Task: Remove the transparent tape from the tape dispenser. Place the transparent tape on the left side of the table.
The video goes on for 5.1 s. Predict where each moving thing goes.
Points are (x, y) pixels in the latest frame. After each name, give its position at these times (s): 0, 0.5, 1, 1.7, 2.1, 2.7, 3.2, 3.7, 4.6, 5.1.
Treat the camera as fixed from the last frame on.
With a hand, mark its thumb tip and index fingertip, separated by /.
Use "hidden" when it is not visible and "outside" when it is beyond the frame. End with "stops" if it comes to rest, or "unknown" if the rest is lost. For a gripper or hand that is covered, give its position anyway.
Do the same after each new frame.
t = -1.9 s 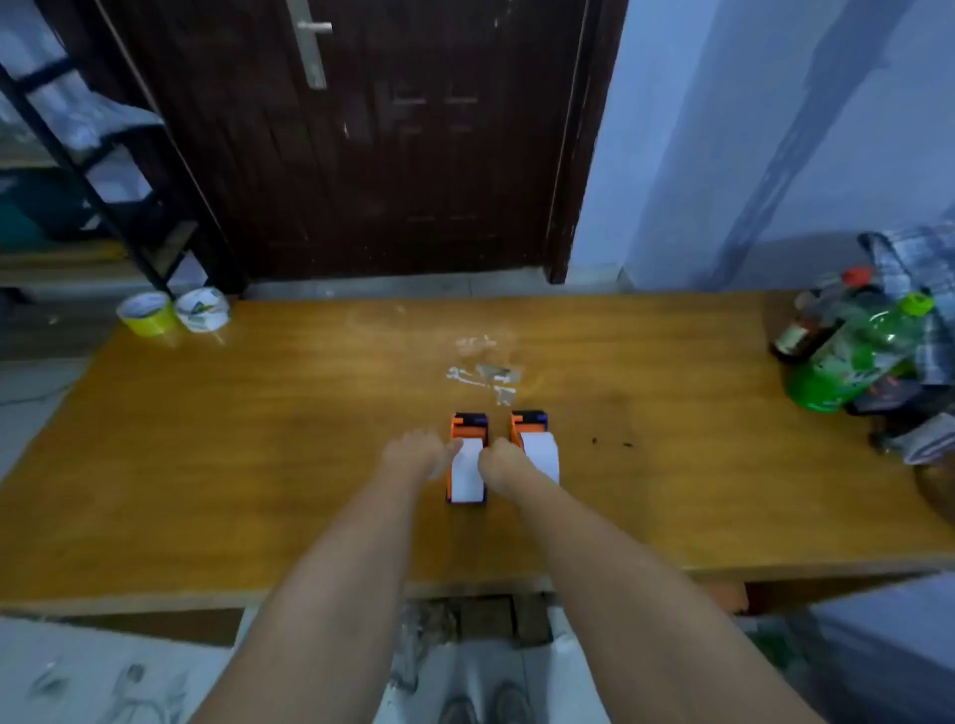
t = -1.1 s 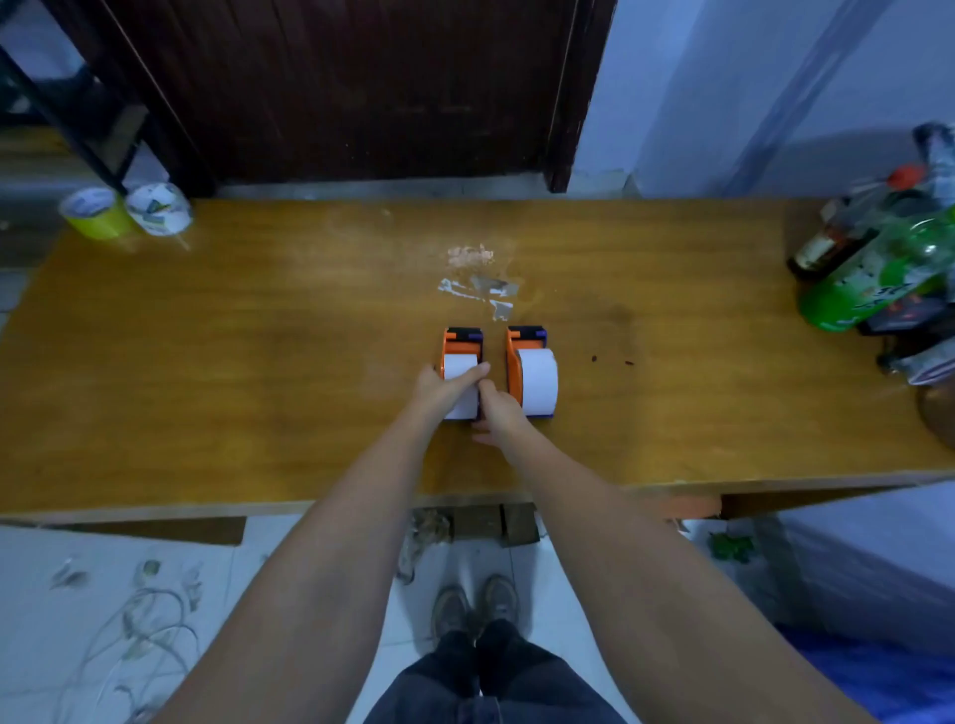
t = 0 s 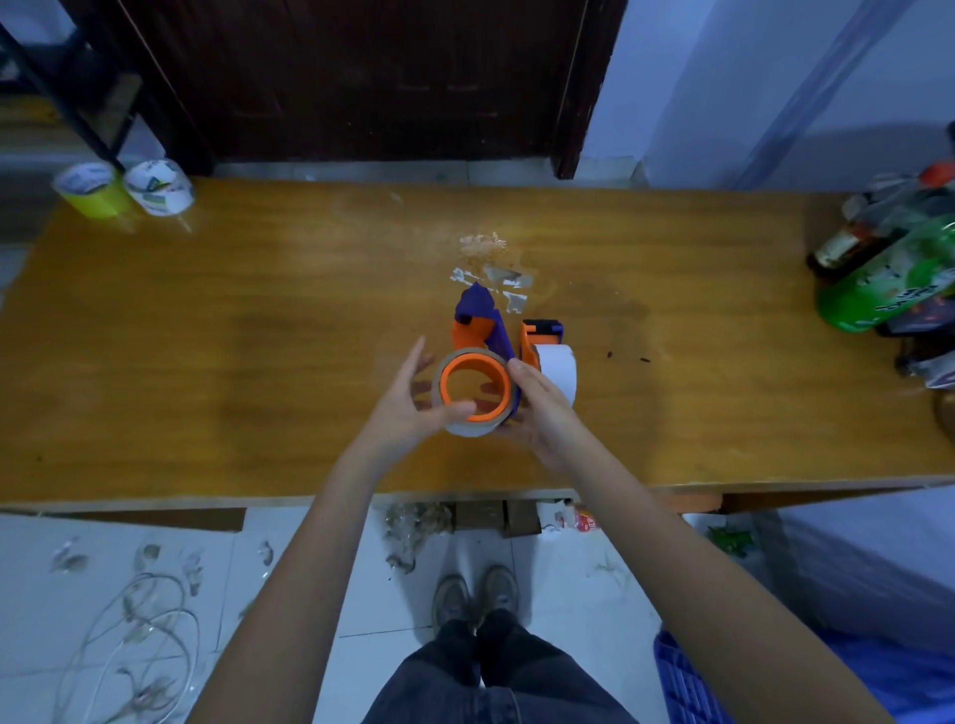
orange and blue tape dispenser: (480, 349) (480, 345) (484, 334) (484, 378) (479, 377) (467, 390) (474, 368) stops
whitish transparent tape roll: (475, 393) (473, 388) (476, 377) (451, 330) (405, 357) (444, 348) (448, 350) (445, 367) (176, 415) outside
left hand: (476, 399)/(424, 335) (499, 436)/(469, 350) (496, 428)/(474, 346) (490, 368)/(433, 295) (439, 371)/(392, 333) (474, 387)/(428, 322) (483, 386)/(436, 322) (482, 406)/(418, 333) (105, 435)/(133, 426) outside
right hand: (506, 362)/(489, 363) (507, 359)/(490, 361) (515, 360)/(480, 360) (518, 367)/(484, 366) (510, 377)/(485, 381) (477, 400)/(468, 404) (500, 404)/(489, 404) (480, 360)/(473, 360) (192, 406)/(212, 402) outside/(3, 391)

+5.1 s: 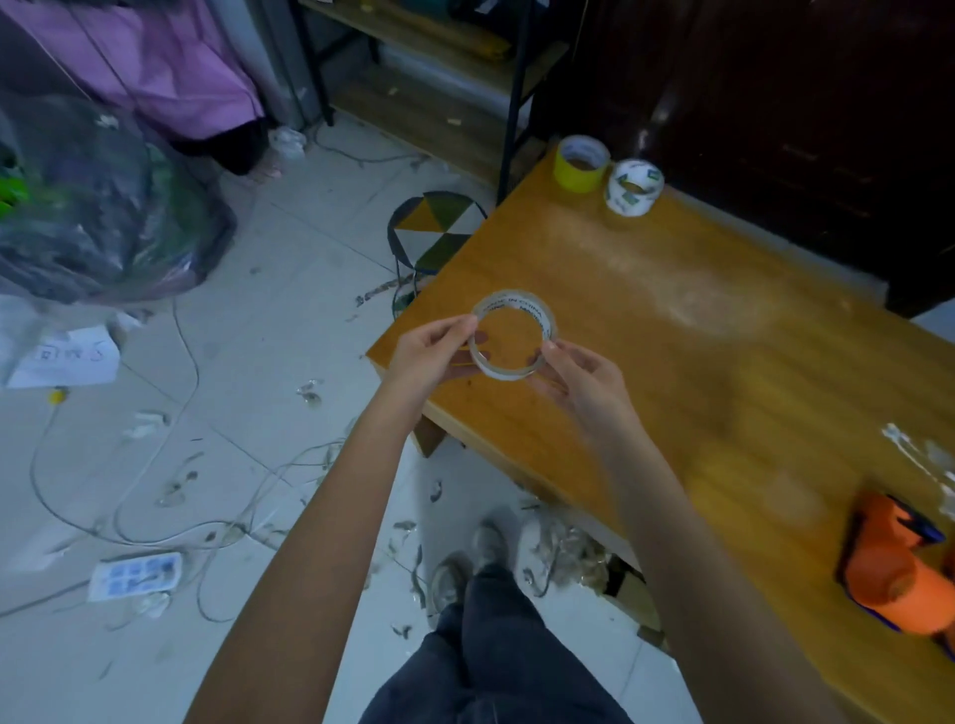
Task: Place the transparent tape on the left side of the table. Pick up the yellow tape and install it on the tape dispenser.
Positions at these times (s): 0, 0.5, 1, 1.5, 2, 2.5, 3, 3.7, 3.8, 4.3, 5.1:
whitish transparent tape roll: (510, 334) (510, 221) (537, 209) (545, 216) (539, 211) (562, 181) (574, 160) stops
yellow tape roll: (580, 163) (580, 163) (580, 163) (580, 163) (580, 161) (618, 131) (604, 180) (626, 265) (629, 290) (713, 440) outside
left hand: (474, 317)/(477, 317) (481, 180)/(486, 188) (513, 172)/(516, 186) (530, 179)/(530, 182) (506, 262)/(530, 225) (539, 218)/(553, 175) (581, 135)/(575, 138) (597, 247)/(609, 241) (601, 269)/(614, 266) (691, 400)/(696, 399) (944, 590)/(931, 564)
right hand: (540, 345)/(540, 346) (529, 214)/(527, 230) (555, 189)/(551, 203) (566, 200)/(557, 212) (587, 180)/(582, 173) (604, 160)/(612, 148) (588, 215)/(592, 196) (636, 286)/(620, 289) (636, 310)/(615, 312) (725, 480)/(698, 472) outside

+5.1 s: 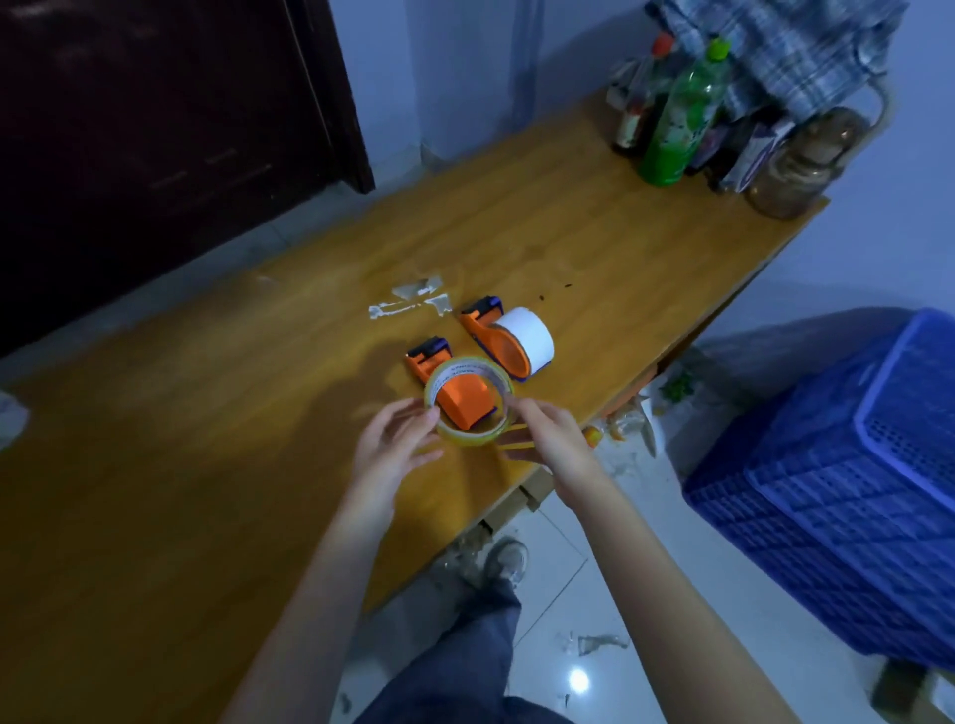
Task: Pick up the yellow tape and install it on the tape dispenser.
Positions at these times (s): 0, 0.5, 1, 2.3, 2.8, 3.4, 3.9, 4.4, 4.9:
orange and blue tape dispenser: (452, 384) (452, 384) (442, 387) (428, 399) (428, 398) (429, 396) (429, 399) (463, 398) (469, 384)
yellow tape roll: (470, 400) (482, 349) (503, 338) (453, 404) (450, 413) (451, 410) (454, 420) (461, 413) (458, 366)
left hand: (435, 412)/(424, 399) (452, 370)/(442, 359) (480, 373)/(420, 371) (396, 432)/(434, 419) (425, 411)/(433, 422) (432, 399)/(424, 411) (437, 407)/(414, 427) (448, 368)/(427, 383) (463, 350)/(445, 322)
right hand: (509, 393)/(493, 405) (508, 337)/(501, 355) (528, 331)/(536, 353) (464, 372)/(471, 397) (458, 377)/(471, 382) (456, 379)/(444, 384) (470, 389)/(459, 366) (462, 397)/(458, 401) (464, 372)/(453, 408)

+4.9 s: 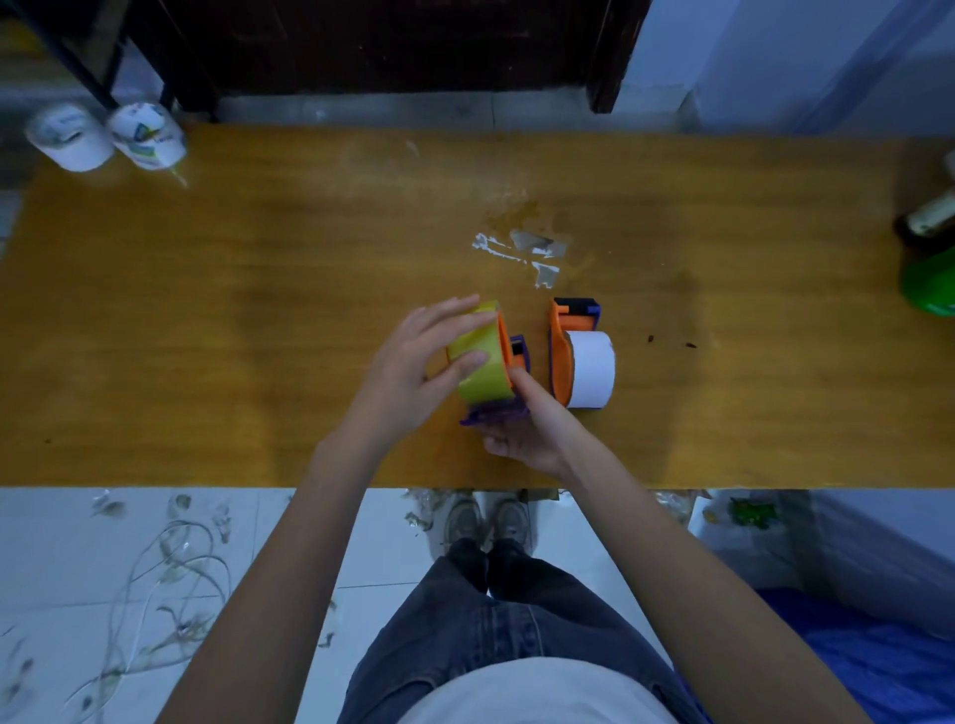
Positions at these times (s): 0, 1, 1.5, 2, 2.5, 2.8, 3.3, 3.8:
orange and blue tape dispenser: (507, 370) (521, 366) (514, 382) (499, 376) (471, 389) (491, 405) (501, 417) (472, 426)
yellow tape roll: (480, 355) (494, 354) (502, 367) (517, 398) (485, 426) (513, 460) (535, 474) (513, 489)
left hand: (484, 347)/(493, 306) (494, 389)/(500, 355) (500, 421)/(493, 406) (517, 433)/(501, 445) (458, 288)/(436, 296) (424, 264)/(412, 273) (409, 282)/(397, 282) (429, 268)/(417, 274)
right hand: (487, 363)/(461, 387) (503, 363)/(471, 375) (497, 382)/(478, 384) (493, 387)/(480, 391) (455, 423)/(447, 396) (480, 440)/(470, 416) (487, 461)/(506, 430) (482, 455)/(464, 426)

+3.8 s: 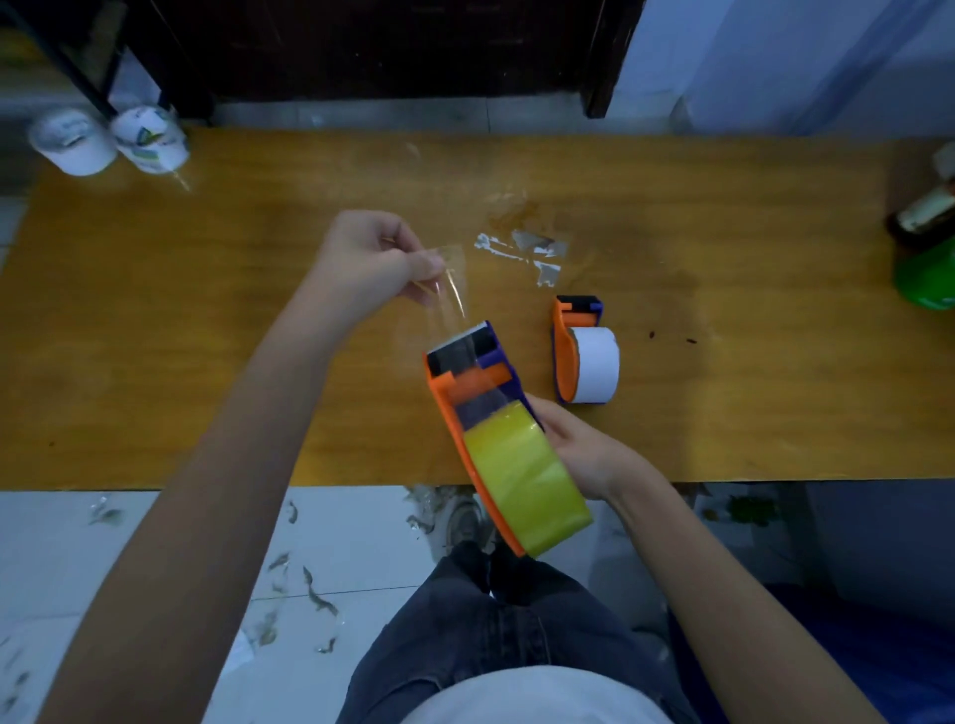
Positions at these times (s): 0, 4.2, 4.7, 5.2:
orange and blue tape dispenser: (485, 418) (466, 353) (483, 386) (482, 388)
yellow tape roll: (527, 479) (490, 384) (540, 400) (541, 400)
left hand: (440, 264)/(428, 269) (419, 325)/(430, 324) (414, 320)/(415, 293) (409, 356)/(413, 328)
right hand: (494, 447)/(477, 418) (428, 399)/(519, 301) (494, 418)/(531, 352) (497, 423)/(536, 366)

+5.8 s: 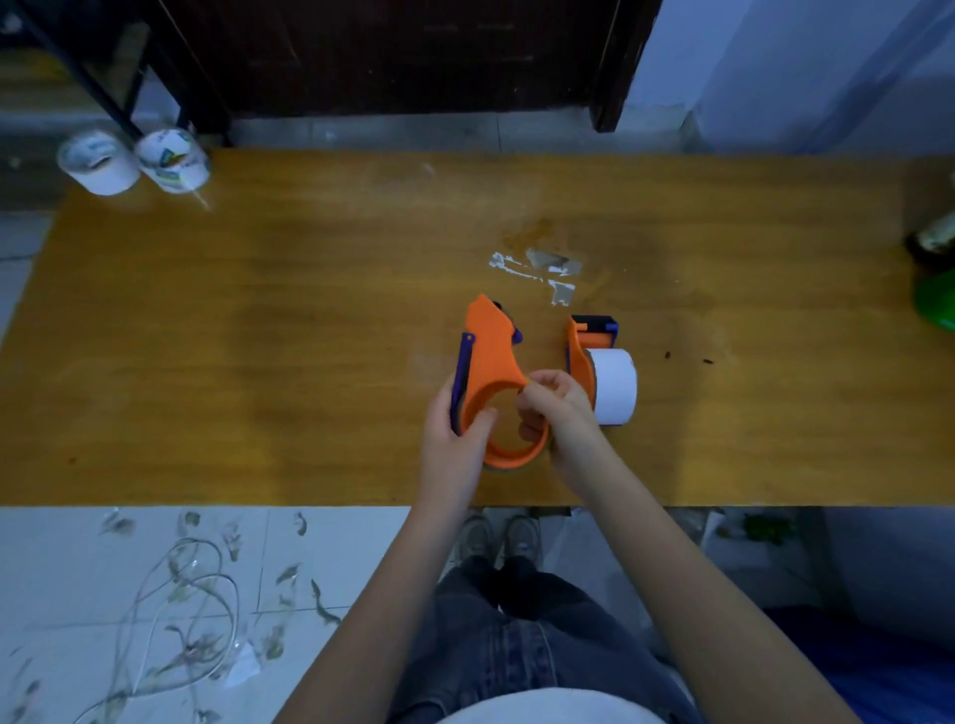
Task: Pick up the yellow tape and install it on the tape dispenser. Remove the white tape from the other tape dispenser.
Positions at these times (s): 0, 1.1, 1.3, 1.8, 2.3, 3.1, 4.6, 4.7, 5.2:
orange and blue tape dispenser: (492, 376) (489, 358) stops
orange and blue tape dispenser: (594, 361) (594, 361) (594, 361) (594, 361) (595, 351) (643, 309) (633, 347) (625, 350) (594, 368)
yellow tape roll: (507, 430) (491, 402) (488, 402) (497, 400) (507, 397) hidden hidden hidden hidden
white tape roll: (612, 385) (612, 385) (612, 385) (612, 385) (606, 375) (636, 354) (607, 325) (602, 332) (623, 357)
left hand: (490, 400)/(477, 369) (480, 372)/(464, 356) (471, 368)/(464, 358) (581, 374)/(556, 347) (635, 371)/(570, 351) (653, 374)/(600, 319) (640, 347)/(591, 314) (640, 356)/(586, 325) (636, 394)/(607, 331)
right hand: (513, 395)/(522, 386) (503, 373)/(514, 356) (501, 390)/(522, 352) (667, 386)/(668, 372) (649, 391)/(634, 395) (674, 349)/(652, 327) (673, 358)/(634, 352) (657, 361)/(624, 359) (611, 391)/(616, 389)

